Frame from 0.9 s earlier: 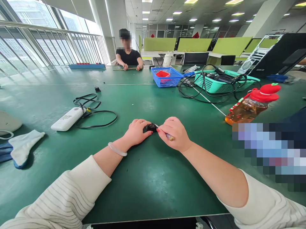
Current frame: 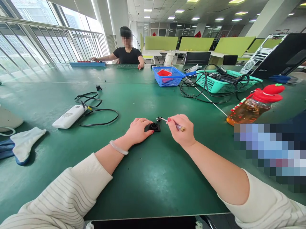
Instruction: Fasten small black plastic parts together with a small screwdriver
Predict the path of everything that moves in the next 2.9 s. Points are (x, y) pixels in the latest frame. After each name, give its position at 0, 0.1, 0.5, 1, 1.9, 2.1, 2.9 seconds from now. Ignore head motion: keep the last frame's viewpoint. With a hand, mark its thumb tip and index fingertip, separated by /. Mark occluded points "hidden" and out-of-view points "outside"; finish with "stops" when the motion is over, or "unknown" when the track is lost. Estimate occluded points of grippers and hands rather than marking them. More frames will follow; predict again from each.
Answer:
small screwdriver: (173, 124) (174, 124) (174, 124) (172, 125) (165, 131) (168, 132) (167, 129)
right hand: (168, 119)/(168, 126) (171, 117)/(169, 126) (171, 115)/(169, 127) (168, 116)/(169, 128) (157, 128)/(161, 136) (160, 127)/(163, 136) (158, 125)/(161, 133)

